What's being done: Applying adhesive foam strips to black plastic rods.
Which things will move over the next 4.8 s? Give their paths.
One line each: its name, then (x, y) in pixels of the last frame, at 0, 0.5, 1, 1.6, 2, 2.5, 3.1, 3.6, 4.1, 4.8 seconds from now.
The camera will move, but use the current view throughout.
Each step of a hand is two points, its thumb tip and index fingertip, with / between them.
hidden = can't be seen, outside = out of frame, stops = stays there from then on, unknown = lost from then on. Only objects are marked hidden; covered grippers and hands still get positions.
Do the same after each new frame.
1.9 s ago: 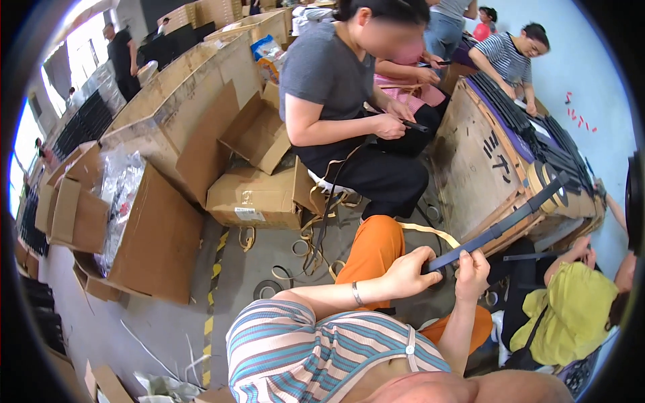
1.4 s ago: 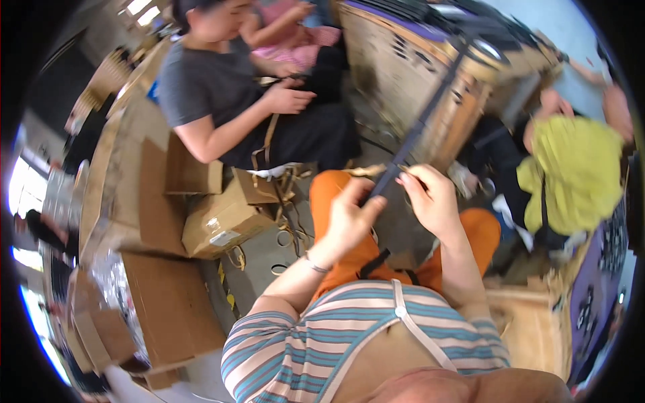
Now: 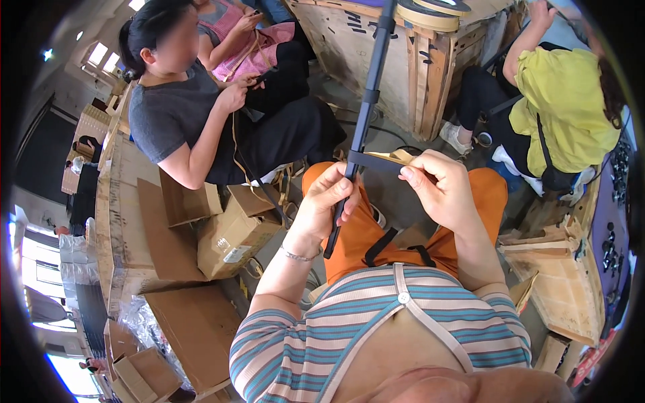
black plastic rod with foam bands: (369, 106) (352, 112) (362, 113) (370, 112) (354, 110) (387, 110) (407, 116) (362, 87) (352, 101) (357, 108)
foam strip with yellow backing: (387, 161) (392, 161) (395, 165) (379, 173) (360, 161) (381, 172) (394, 163) (373, 194) (369, 201) (368, 163)
left hand: (349, 178)/(355, 180) (329, 178)/(351, 188) (329, 182)/(356, 199) (336, 179)/(363, 199) (332, 177)/(354, 202) (351, 170)/(368, 201) (362, 199)/(371, 213) (365, 179)/(361, 179) (364, 177)/(358, 177) (344, 169)/(364, 178)
right hand: (406, 170)/(409, 172) (418, 169)/(423, 175) (417, 169)/(421, 173) (378, 166)/(375, 167) (360, 161)/(356, 164) (387, 151)/(366, 149) (398, 143)/(387, 139) (371, 205)/(368, 203) (382, 202)/(382, 210) (371, 165)/(375, 174)

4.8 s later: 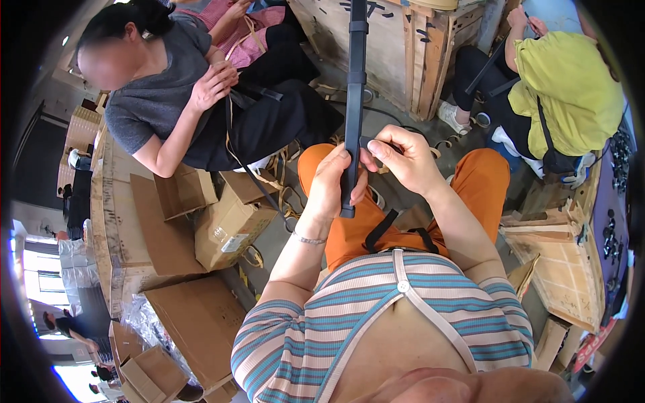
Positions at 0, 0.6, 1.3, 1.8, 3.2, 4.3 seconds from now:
black plastic rod with foam bands: (356, 86) (365, 87) (376, 73) (360, 78) (333, 85) (366, 78)
foam strip with yellow backing: (369, 143) (370, 144) (371, 135) (374, 146) (364, 166) (373, 145)
left hand: (344, 151)/(365, 160) (352, 152)/(368, 165) (365, 161)/(359, 156) (326, 162)/(354, 179) (337, 176)/(323, 217) (330, 150)/(359, 180)
right hand: (373, 146)/(377, 155) (367, 141)/(371, 150) (377, 142)/(385, 140) (394, 147)/(395, 147) (384, 166)/(389, 170) (373, 149)/(375, 151)

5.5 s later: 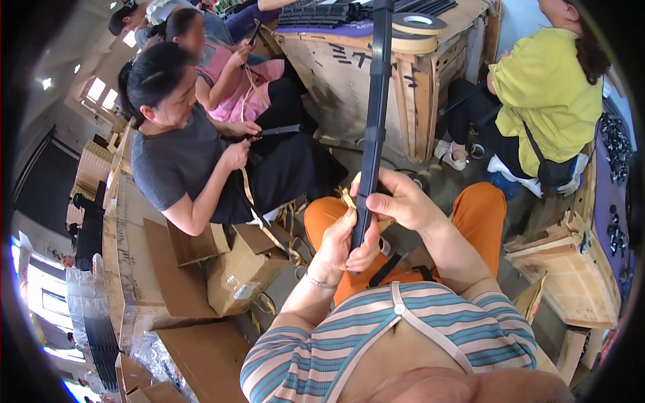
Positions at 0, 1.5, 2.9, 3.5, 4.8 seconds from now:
black plastic rod with foam bands: (375, 126) (397, 105) (358, 13) (353, 21) (353, 21)
foam strip with yellow backing: (350, 195) (406, 149) (400, 150) (394, 149) (399, 139)
roll of black foam tape: (417, 23) (417, 23) (417, 23) outside (399, 27)
left hand: (346, 206)/(366, 240) (389, 172)/(403, 184) (349, 25)/(341, 24) outside/(361, 1) (361, 10)/(357, 11)
right hand: (367, 200)/(358, 192) (398, 149)/(392, 154) stops

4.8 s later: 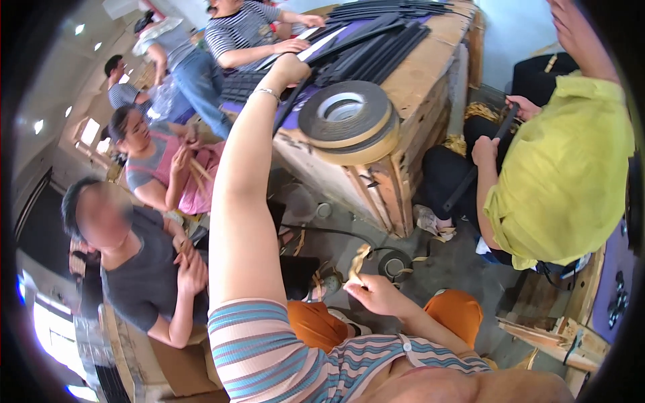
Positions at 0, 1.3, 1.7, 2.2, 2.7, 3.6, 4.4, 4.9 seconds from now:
foam strip with yellow backing: (357, 268) (320, 370) (330, 388) (322, 366) (308, 346) (318, 343) (301, 360) (255, 379)
plain black plastic rod: (348, 42) (242, 329) (322, 343) (249, 327) (197, 334) (230, 317) (160, 337) (200, 342)
left hand: (305, 74)/(302, 75) (278, 376)/(289, 367) (320, 389)/(328, 382) (281, 377)/(282, 375) (243, 371)/(245, 372) (269, 371)/(269, 367) (221, 363)/(217, 366) (249, 375)/(245, 376)
right hand: (349, 287)/(351, 287) (325, 381)/(326, 379) (329, 394)/(332, 390) (382, 368)/(384, 365) (434, 308)/(438, 306) (414, 333)/(412, 331) (412, 347)/(412, 345) outside/(266, 379)

